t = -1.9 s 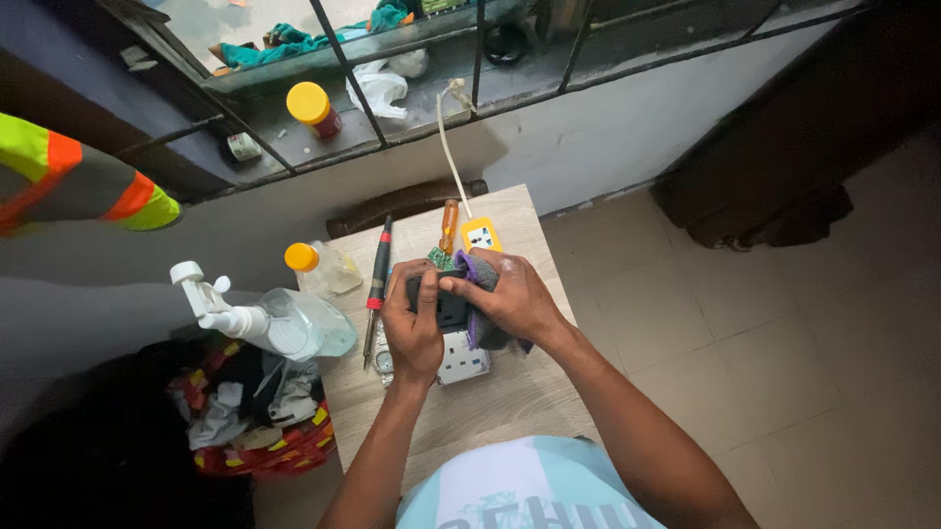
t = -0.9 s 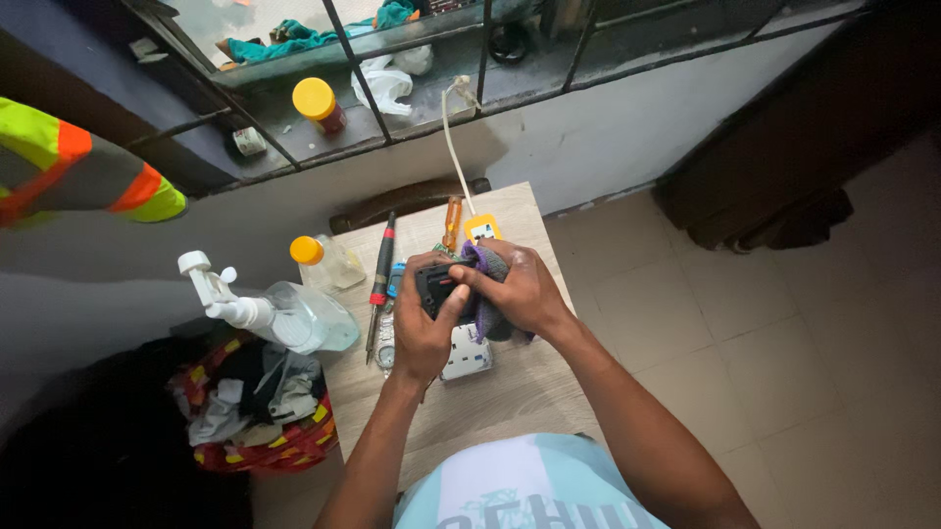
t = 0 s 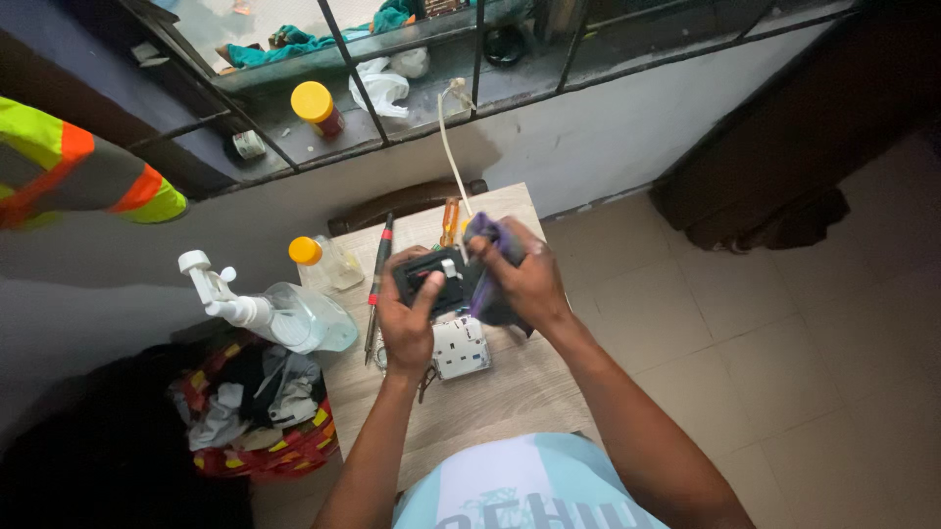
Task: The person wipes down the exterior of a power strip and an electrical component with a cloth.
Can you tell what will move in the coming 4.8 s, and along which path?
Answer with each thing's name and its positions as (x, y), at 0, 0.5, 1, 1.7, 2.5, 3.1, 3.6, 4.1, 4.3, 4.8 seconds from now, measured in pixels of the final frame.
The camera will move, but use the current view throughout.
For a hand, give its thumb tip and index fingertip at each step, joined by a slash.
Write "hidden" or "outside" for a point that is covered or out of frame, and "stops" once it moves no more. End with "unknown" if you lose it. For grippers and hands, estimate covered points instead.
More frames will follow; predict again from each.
grey cloth with purple trim: (493, 272) (451, 264) (459, 279) (479, 281) (516, 248) (530, 239) (496, 270) (496, 268) (500, 246) (434, 269)
black socket plate: (432, 281) (425, 283) (417, 286) (424, 275) (401, 275) (418, 284) (425, 316) stops
white socket plate: (460, 348) (460, 348) (460, 348) (460, 348) (460, 348) (460, 348) (460, 348) (460, 339) (447, 307) (415, 292)
left hand: (438, 280)/(427, 256) (373, 276)/(414, 239) (425, 274)/(425, 245) (442, 283)/(433, 252) (411, 283)/(413, 272) (431, 292)/(423, 275) (469, 340)/(454, 303) (470, 357)/(454, 354) (446, 316)/(434, 297) (366, 267)/(404, 256)
right hand: (474, 246)/(482, 249) (428, 316)/(404, 292) (457, 267)/(453, 234) (465, 263)/(468, 240) (515, 224)/(525, 198) (521, 225)/(531, 198) (482, 267)/(484, 235) (481, 267)/(483, 232) (484, 250)/(498, 209) (429, 297)/(408, 269)

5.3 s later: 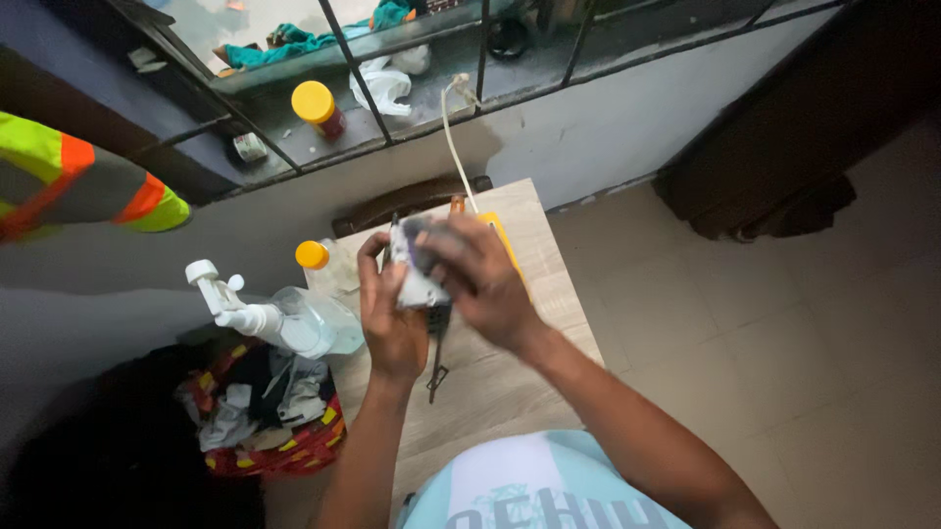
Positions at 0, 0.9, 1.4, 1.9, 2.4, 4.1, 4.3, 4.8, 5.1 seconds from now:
grey cloth with purple trim: (435, 250) (457, 256) (475, 268) (490, 275) (494, 267) (486, 301) (481, 312) (472, 318) (464, 313)
white socket plate: (418, 275) (410, 275) (414, 273) (420, 283) (426, 281) (429, 309) (428, 322) (419, 330) (410, 323)
left hand: (383, 268)/(388, 234) (404, 261)/(419, 233) (435, 274)/(427, 250) (443, 278)/(428, 256) (448, 278)/(430, 253) (470, 310)/(433, 271) (466, 324)/(428, 287) (460, 333)/(420, 296) (449, 322)/(414, 288)
right hand: (433, 273)/(421, 242) (440, 284)/(449, 219) (474, 275)/(465, 244) (472, 284)/(476, 230) (474, 269)/(481, 221) unknown

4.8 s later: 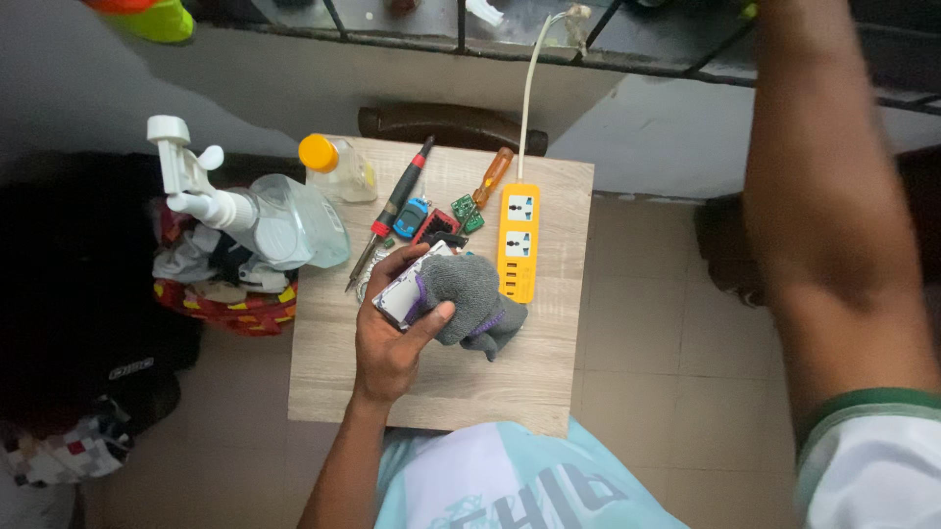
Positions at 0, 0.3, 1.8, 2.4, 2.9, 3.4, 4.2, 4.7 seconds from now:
grey cloth with purple trim: (470, 298) (464, 288) (463, 271) (470, 280) (469, 286) (502, 296) (496, 349) (500, 334)
white socket plate: (410, 288) (404, 274) (420, 240) (423, 253) (418, 261) (467, 287) (475, 298) (463, 292)
left hand: (451, 310)/(426, 250) (445, 292)/(423, 237) (439, 246)/(447, 223) (450, 260)/(449, 233) (449, 264)/(449, 236) (455, 275)/(477, 247) (491, 321)/(482, 272) (475, 306)/(462, 260)

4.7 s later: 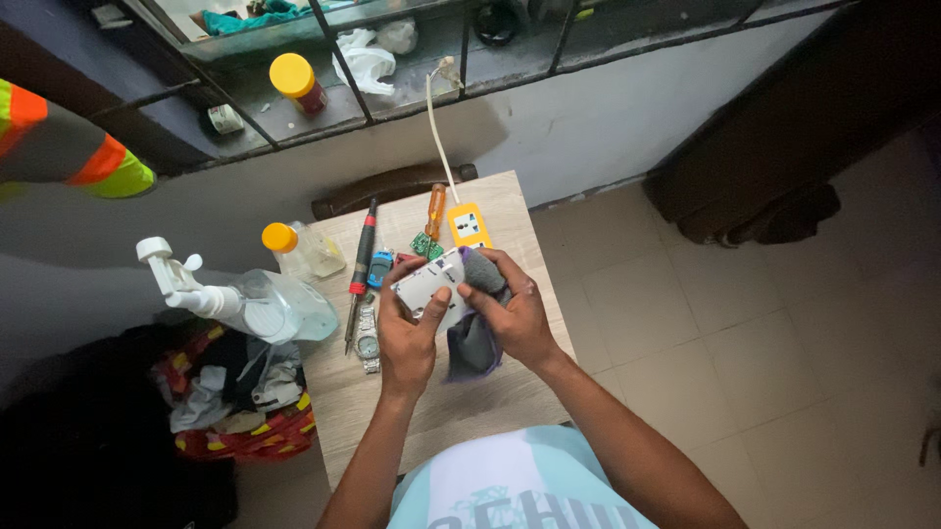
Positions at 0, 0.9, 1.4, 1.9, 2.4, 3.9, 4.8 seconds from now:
grey cloth with purple trim: (478, 312) (462, 282) (477, 287) (480, 291) (467, 290) (444, 310) (453, 298)
white socket plate: (434, 288) (420, 280) (446, 264) (444, 273) (422, 266) (393, 268) (412, 263)
left hand: (446, 294)/(424, 264) (437, 283)/(418, 260) (438, 285)/(431, 259) (426, 279)/(409, 248) (425, 284)/(394, 240) (361, 279)/(398, 269) (398, 275)/(403, 262)
right hand: (460, 291)/(464, 263) (445, 288)/(446, 251) (469, 248)/(470, 235) (461, 260)/(469, 262) (442, 293)/(447, 269) (437, 277)/(436, 250) (456, 269)/(457, 246)

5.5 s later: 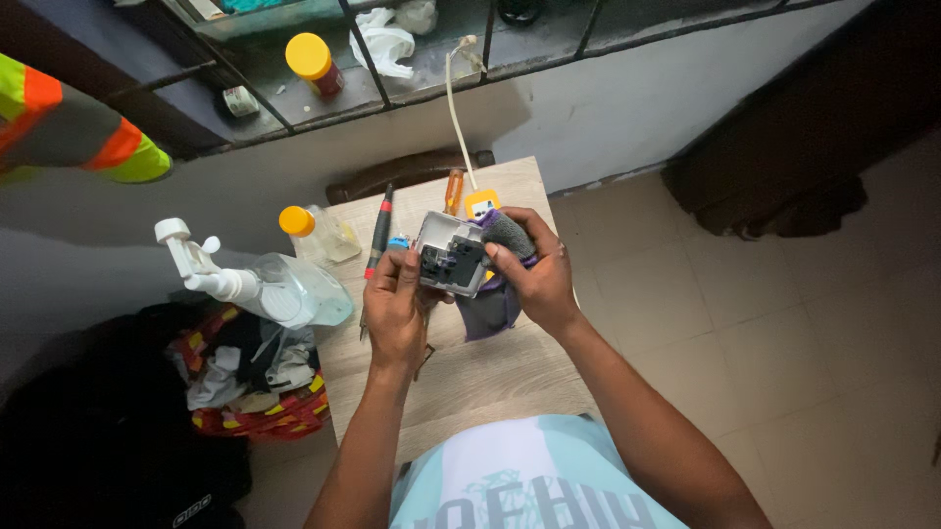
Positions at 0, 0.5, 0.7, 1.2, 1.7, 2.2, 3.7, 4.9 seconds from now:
white socket plate: (451, 256) (451, 254) (452, 255) (453, 251) (455, 251) (453, 245) (442, 237) (442, 237)
left hand: (408, 255)/(426, 265) (412, 259)/(431, 264) (411, 260)/(428, 266) (414, 258)/(427, 249) (439, 267)/(435, 243) (444, 268)/(437, 240) (442, 265)/(427, 234) (438, 262)/(424, 230)

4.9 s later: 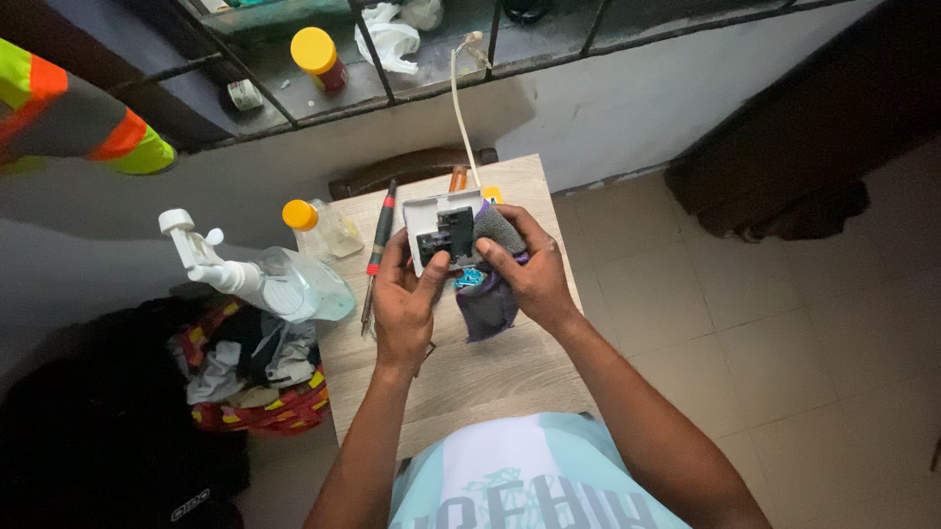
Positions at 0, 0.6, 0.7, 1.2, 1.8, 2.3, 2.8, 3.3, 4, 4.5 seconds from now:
grey cloth with purple trim: (493, 276) (499, 273) (506, 268) (470, 297) (500, 256) (499, 249) (511, 268) (493, 252) (480, 253) (491, 266)
white socket plate: (444, 234) (444, 238) (448, 240) (440, 237) (449, 263) (466, 279) (471, 262) (456, 276) (458, 277) (446, 277)
left hand: (440, 258)/(427, 226) (434, 254)/(419, 227) (424, 250)/(422, 226) (420, 251)/(423, 236) (425, 264)/(433, 249) (447, 272)/(458, 260) (443, 272)/(459, 252) (426, 261)/(445, 252) (440, 255)/(452, 256) (427, 252)/(440, 252)
right hand: (481, 246)/(485, 219) (489, 248)/(493, 218) (496, 242)/(497, 213) (473, 261)/(475, 238) (490, 252)/(480, 218) (490, 249)/(482, 210) (499, 231)/(506, 205) (460, 258)/(465, 222) (461, 253)/(462, 232) (470, 263)/(468, 244)

